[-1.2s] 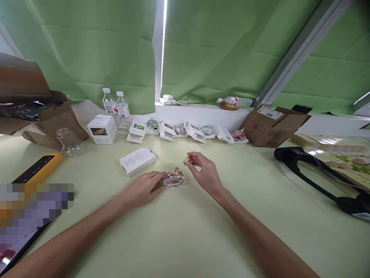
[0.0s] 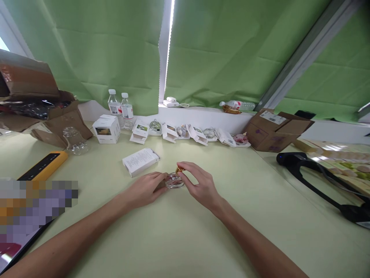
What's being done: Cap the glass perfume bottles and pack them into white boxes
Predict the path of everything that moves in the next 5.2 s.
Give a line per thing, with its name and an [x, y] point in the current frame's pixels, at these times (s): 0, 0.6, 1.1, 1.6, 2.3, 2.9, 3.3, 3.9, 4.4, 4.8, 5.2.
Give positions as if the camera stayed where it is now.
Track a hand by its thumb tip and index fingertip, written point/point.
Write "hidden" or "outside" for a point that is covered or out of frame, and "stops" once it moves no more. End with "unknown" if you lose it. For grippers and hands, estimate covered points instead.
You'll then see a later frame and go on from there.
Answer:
right hand: [183, 175]/[178, 165] [182, 176]/[178, 167] [180, 177]/[178, 172] [180, 177]/[179, 176] [176, 179]/[175, 165] [175, 179]/[173, 174] stops

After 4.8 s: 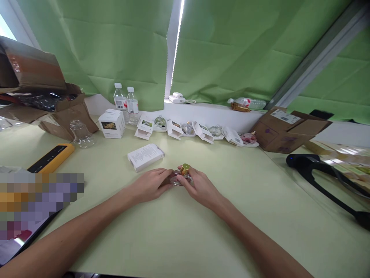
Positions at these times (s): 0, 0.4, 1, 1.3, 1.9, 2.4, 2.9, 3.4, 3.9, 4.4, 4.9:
round glass perfume bottle: [177, 179] [177, 179] [177, 179] [177, 179] [177, 179] [177, 179] [177, 179] [178, 178] [178, 177] [179, 178] [185, 167]
gold perfume cap: [185, 168] [185, 168] [185, 168] [185, 168] [185, 168] [185, 169] [185, 169] [184, 170] [184, 170] [183, 170] [198, 158]
white perfume box with printed text: [145, 157] [145, 157] [145, 157] [145, 157] [145, 157] [145, 157] [145, 157] [145, 157] [146, 155] [150, 159] [165, 168]
left hand: [174, 185]/[175, 179] [173, 185]/[175, 180] [173, 185]/[175, 179] [173, 185]/[175, 179] [173, 185]/[176, 178] [173, 185]/[175, 178] [173, 185]/[175, 179] [172, 185]/[176, 177] [161, 166]/[162, 153] [155, 164]/[148, 150] [163, 178]/[167, 157]
right hand: [180, 176]/[179, 173] [180, 176]/[179, 173] [180, 176]/[178, 172] [180, 177]/[178, 172] [180, 177]/[178, 173] [180, 177]/[178, 173] [179, 176]/[178, 172] [180, 180]/[179, 161] [181, 181]/[179, 162] [185, 182]/[179, 160] [191, 168]/[199, 149]

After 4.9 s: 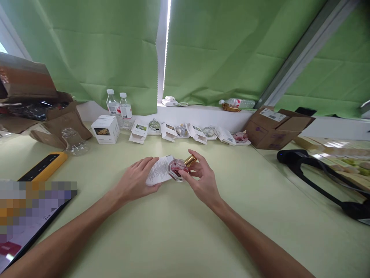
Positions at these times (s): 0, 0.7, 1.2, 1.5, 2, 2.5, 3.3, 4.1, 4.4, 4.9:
round glass perfume bottle: [177, 169] [186, 165] [183, 167] [183, 167] [183, 167] [181, 169] [182, 172] hidden hidden hidden
gold perfume cap: [189, 160] [197, 155] [194, 158] [195, 158] [191, 161] [188, 163] [190, 164] [183, 167] [182, 173] [182, 175]
white perfume box with printed text: [158, 171] [165, 174] stops
left hand: [157, 182]/[160, 160] [160, 186]/[163, 165] [163, 188]/[161, 160] [162, 185]/[162, 159] [165, 184]/[160, 162] [163, 184]/[161, 162] [165, 187]/[162, 164] stops
right hand: [183, 170]/[190, 151] [189, 164]/[197, 149] [187, 168]/[195, 151] [186, 167]/[194, 152] [184, 168]/[190, 155] [183, 168]/[187, 158] [186, 165]/[185, 163] [182, 172]/[179, 167] [178, 178]/[176, 172] [178, 180]/[175, 176]

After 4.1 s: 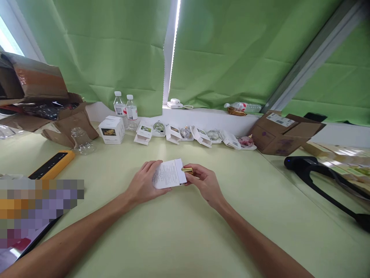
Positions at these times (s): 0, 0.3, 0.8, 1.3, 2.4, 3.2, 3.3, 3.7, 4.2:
gold perfume cap: [188, 170] [187, 176] [187, 178] hidden hidden hidden hidden hidden hidden
white perfume box with printed text: [168, 174] [168, 174] [168, 176] [169, 180] [173, 188] [170, 175] [167, 171] [167, 168] [170, 173]
left hand: [168, 188]/[164, 164] [168, 188]/[164, 164] [168, 190]/[165, 165] [168, 193]/[166, 166] [171, 201]/[173, 172] [169, 191]/[165, 166] [168, 185]/[161, 163] [170, 181]/[158, 163] [169, 181]/[162, 163]
right hand: [187, 175]/[184, 170] [183, 181]/[180, 174] [183, 183]/[180, 179] [186, 186]/[187, 191] [184, 195]/[188, 201] [184, 183]/[180, 181] [187, 176]/[184, 169] [175, 185]/[175, 183] [177, 181]/[175, 178]

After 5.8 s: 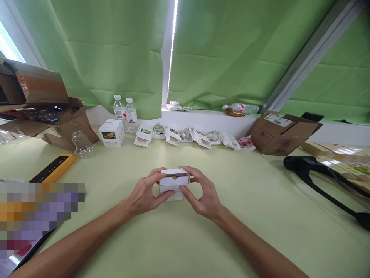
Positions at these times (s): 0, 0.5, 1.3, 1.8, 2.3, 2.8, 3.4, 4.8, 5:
left hand: [170, 193]/[164, 177] [169, 192]/[165, 169] [162, 180]/[162, 177] [163, 182]/[168, 176] [168, 188]/[168, 174] [167, 188]/[163, 170] [167, 189]/[169, 178] stops
right hand: [185, 188]/[184, 170] [186, 187]/[186, 170] [190, 180]/[189, 181] [189, 180]/[184, 176] [184, 188]/[181, 179] [185, 186]/[179, 178] [185, 186]/[178, 176] [200, 173]/[184, 175] [198, 173]/[184, 175]

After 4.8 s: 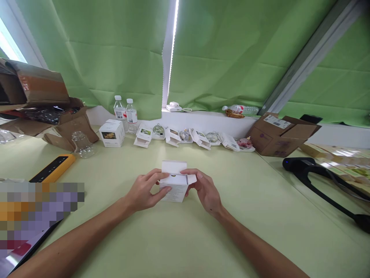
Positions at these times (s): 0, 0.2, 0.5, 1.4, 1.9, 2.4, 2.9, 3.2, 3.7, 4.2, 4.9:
right hand: [199, 174]/[184, 175] [197, 174]/[183, 175] [196, 174]/[183, 175] [194, 173]/[183, 175] [193, 173]/[183, 174] [187, 176]/[182, 168] [187, 176]/[182, 170] [187, 175]/[181, 171] [187, 176]/[181, 171] [187, 176]/[181, 170] [188, 175]/[188, 170]

